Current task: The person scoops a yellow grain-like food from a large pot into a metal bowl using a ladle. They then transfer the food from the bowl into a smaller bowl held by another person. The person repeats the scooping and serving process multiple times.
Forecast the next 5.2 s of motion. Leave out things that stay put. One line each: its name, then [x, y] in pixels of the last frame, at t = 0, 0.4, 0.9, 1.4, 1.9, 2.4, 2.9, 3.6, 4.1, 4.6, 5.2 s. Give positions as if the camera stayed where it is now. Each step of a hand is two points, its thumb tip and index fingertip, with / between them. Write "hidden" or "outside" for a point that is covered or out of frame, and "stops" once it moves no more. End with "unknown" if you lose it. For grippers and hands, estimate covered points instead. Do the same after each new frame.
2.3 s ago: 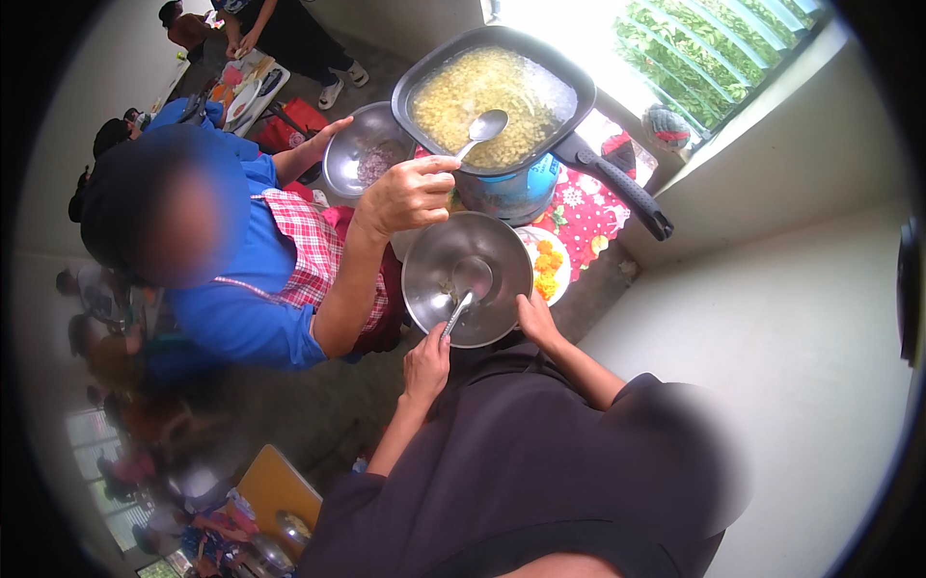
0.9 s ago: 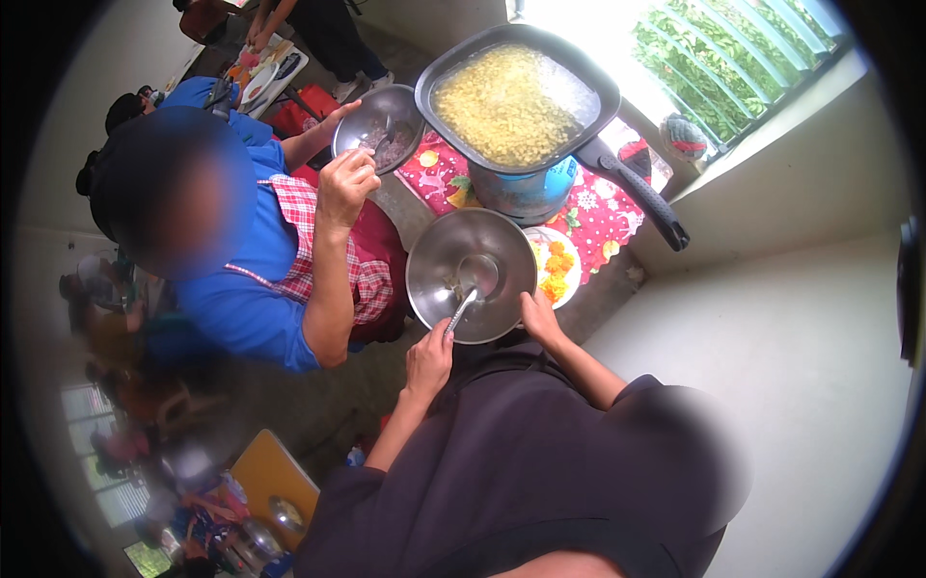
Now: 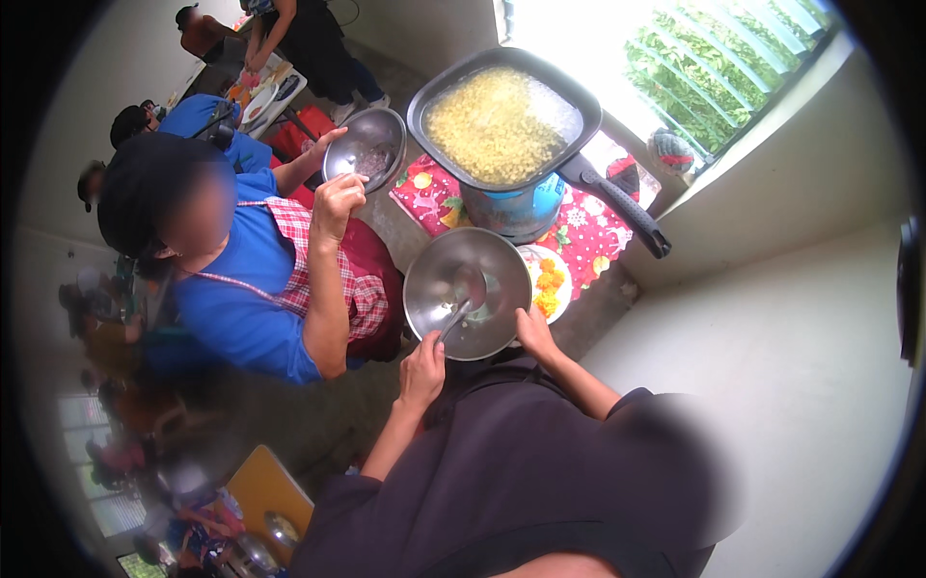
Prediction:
large stainless steel mixing bowl: [467, 293] [466, 291] [463, 284] [467, 282] [463, 277] [466, 277] [470, 275] [468, 277] [472, 272] [458, 271] [452, 280]
metal ladle: [463, 308] [460, 308] [450, 293] [440, 291] [403, 257] [478, 110] [484, 115] [485, 117] [487, 93] [458, 91] [411, 184]
left hand: [441, 344]/[437, 332] [441, 345]/[436, 334] [432, 333]/[427, 323] [423, 329]/[417, 319] [375, 292]/[375, 276] [449, 116]/[454, 109] [461, 114]/[462, 108] [464, 116]/[465, 112] [448, 112]/[458, 103] [427, 117]/[432, 105] [374, 204]/[383, 192]
right hand: [520, 309]/[517, 304] [519, 307]/[517, 306] [516, 298]/[515, 295] [518, 299]/[518, 291] [512, 297]/[512, 290] [514, 297]/[515, 291] [517, 299]/[517, 297] [515, 300]/[518, 293] [517, 300]/[522, 292] [492, 308]/[501, 305] [474, 320]/[484, 317]

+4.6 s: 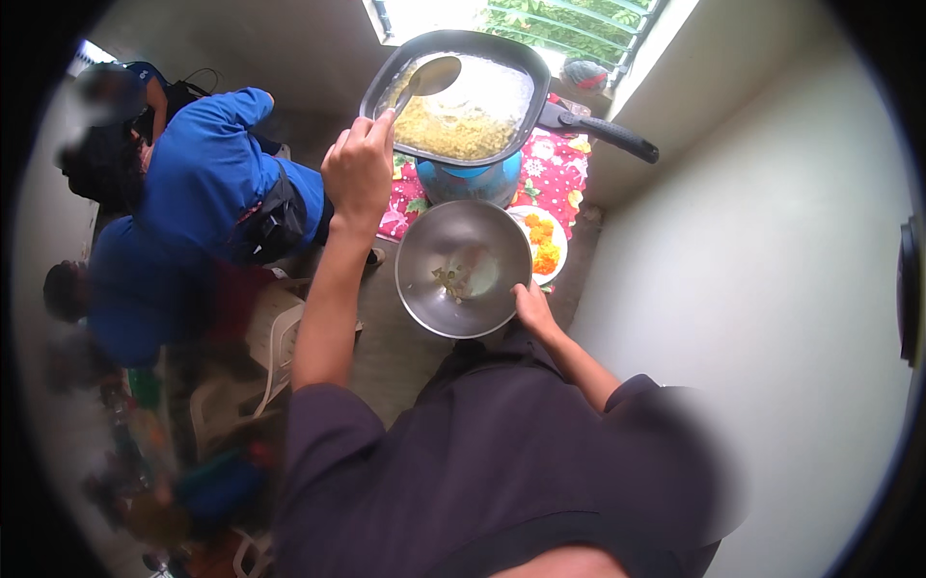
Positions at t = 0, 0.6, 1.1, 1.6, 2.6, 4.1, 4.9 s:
large stainless steel mixing bowl: [463, 269] [461, 281] [433, 286] [430, 282] [443, 279] [426, 282] [442, 277]
metal ladle: [412, 90] [396, 207] [415, 303] [421, 287] [439, 295] [416, 289] [437, 293]
left hand: [390, 130]/[390, 115] [367, 246]/[369, 230] [397, 330]/[394, 319] [401, 322]/[397, 311] [423, 319]/[415, 327] [394, 307]/[385, 314] [410, 310]/[402, 309]
right hand: [516, 286]/[518, 279] [505, 305]/[508, 298] [483, 295]/[483, 288] [484, 280]/[483, 273] [495, 281]/[493, 268] [471, 298]/[474, 285] [480, 301]/[488, 289]

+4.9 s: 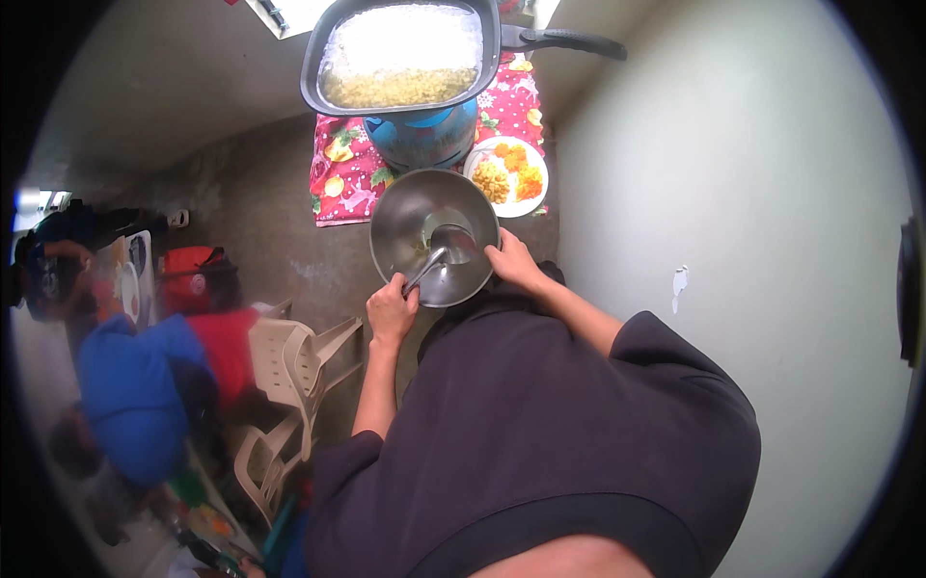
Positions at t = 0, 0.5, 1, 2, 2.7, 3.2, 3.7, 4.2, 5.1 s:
large stainless steel mixing bowl: [435, 237] [432, 242] [443, 236] [449, 228] [445, 231] [448, 231] [428, 236] [393, 230] [394, 244]
metal ladle: [437, 256] [419, 254] [429, 248] [442, 244] [449, 244] [450, 242] [425, 258] [388, 245] [385, 251]
left hand: [414, 286]/[405, 288] [404, 288]/[395, 292] [411, 289]/[403, 286] [427, 276]/[420, 274] [442, 272]/[432, 285] [443, 270]/[436, 286] [412, 284]/[412, 301] [366, 267]/[359, 282] [373, 278]/[368, 296]
right hand: [487, 246]/[488, 232] [485, 249]/[484, 235] [496, 249]/[494, 235] [505, 234]/[500, 220] [500, 218]/[492, 206] [500, 213]/[489, 202] [484, 220]/[473, 212] [446, 223]/[447, 218] [446, 226]/[439, 213]

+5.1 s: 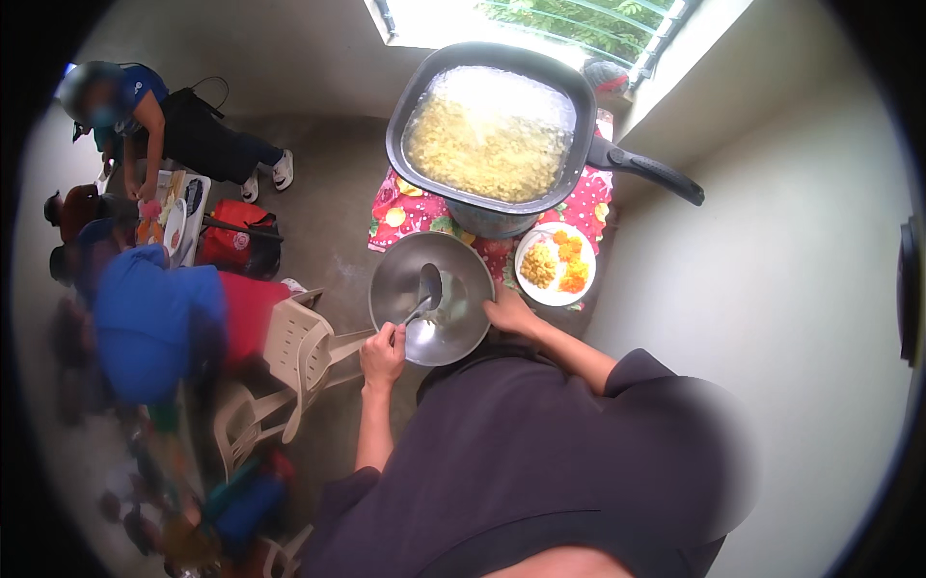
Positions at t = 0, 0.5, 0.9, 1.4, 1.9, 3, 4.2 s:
large stainless steel mixing bowl: [433, 298] [447, 315] [448, 308] [391, 331] [376, 334] [373, 404] [384, 415]
metal ladle: [422, 303] [447, 329] [444, 323] [392, 353] [376, 356] [383, 443] [395, 452]
left hand: [403, 325]/[394, 337] [431, 350]/[423, 365] [429, 349]/[420, 363] [383, 381]/[384, 391] [374, 386]/[373, 391] [400, 456]/[397, 457] [418, 472]/[422, 476]
right hand: [484, 299]/[482, 282] [498, 308]/[498, 294] [495, 303]/[495, 288] [436, 311]/[436, 302] [419, 327]/[407, 315] [402, 378]/[395, 377] [416, 387]/[414, 390]

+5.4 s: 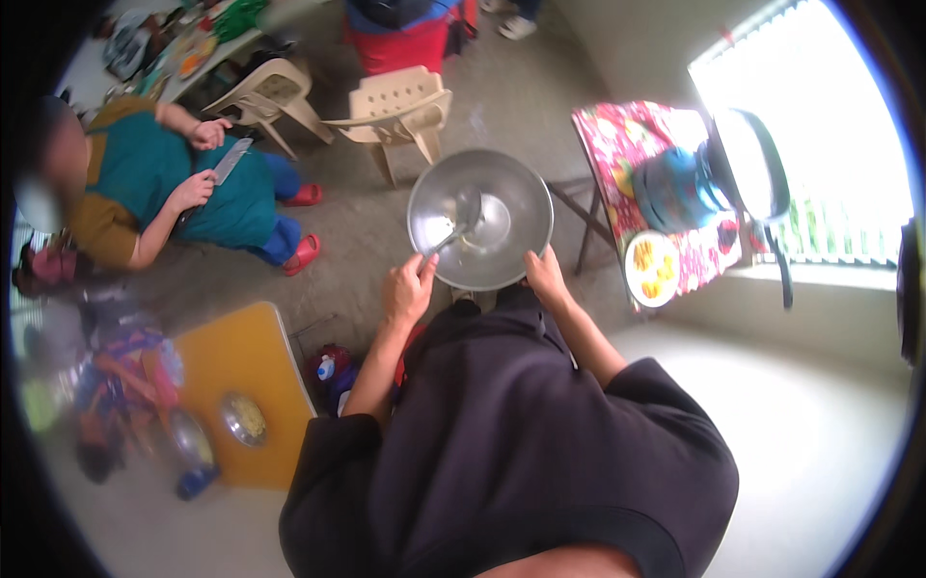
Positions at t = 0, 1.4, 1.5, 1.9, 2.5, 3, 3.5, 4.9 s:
large stainless steel mixing bowl: [480, 220] [532, 207] [529, 207] [523, 206] [512, 209] stops
metal ladle: [456, 233] [497, 217] [499, 215] [484, 208] stops
left hand: [440, 256]/[425, 267] [451, 233]/[472, 219] [453, 230]/[474, 216] [442, 218]/[457, 204] [438, 213]/[456, 204] [439, 204]/[459, 199] [442, 205]/[464, 202] [436, 202]/[458, 197]
right hand: [528, 253]/[524, 243] [573, 247]/[575, 236] [571, 245]/[573, 234] [567, 242]/[568, 231] [560, 242]/[562, 229] [562, 240]/[562, 229] [563, 240]/[560, 230] [568, 233]/[562, 226]

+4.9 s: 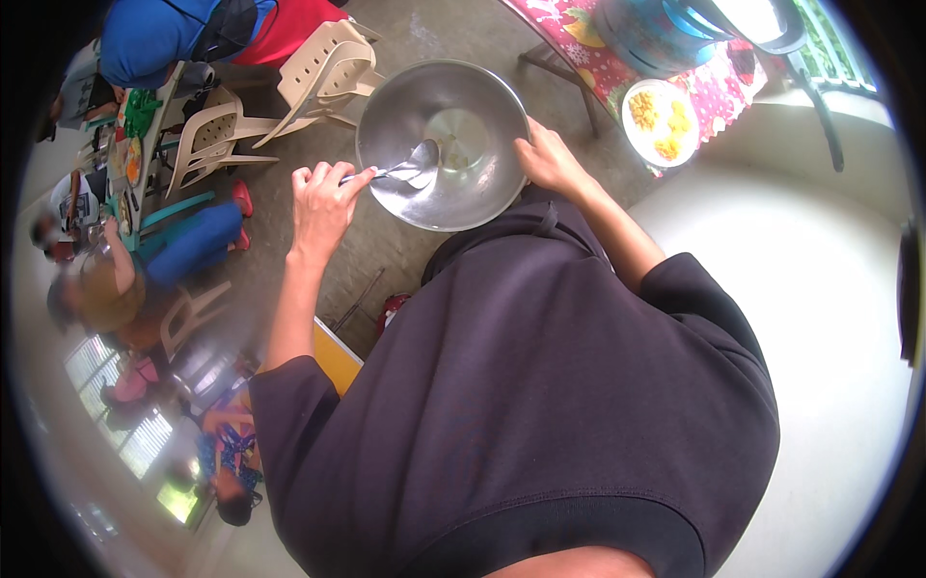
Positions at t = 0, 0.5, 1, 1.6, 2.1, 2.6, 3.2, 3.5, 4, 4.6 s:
large stainless steel mixing bowl: [443, 144] [443, 152] [448, 162] [455, 165] [465, 161] [461, 165] [457, 170] [455, 170] [454, 162] [452, 160]
metal ladle: [407, 165] [411, 173] [418, 181] [426, 182] [423, 176] [409, 163] [415, 176] stops
left hand: [357, 188]/[373, 171] [358, 188]/[374, 174] [363, 188]/[382, 177] [375, 191]/[394, 181] [376, 194]/[392, 179] [360, 193]/[373, 175] [362, 199]/[376, 182] stops
right hand: [516, 139]/[511, 129] [518, 141]/[512, 134] [519, 149]/[515, 143] [527, 151]/[519, 147] [538, 149]/[529, 144] [539, 156]/[525, 146] [535, 160]/[523, 151] [531, 159]/[519, 150] stops

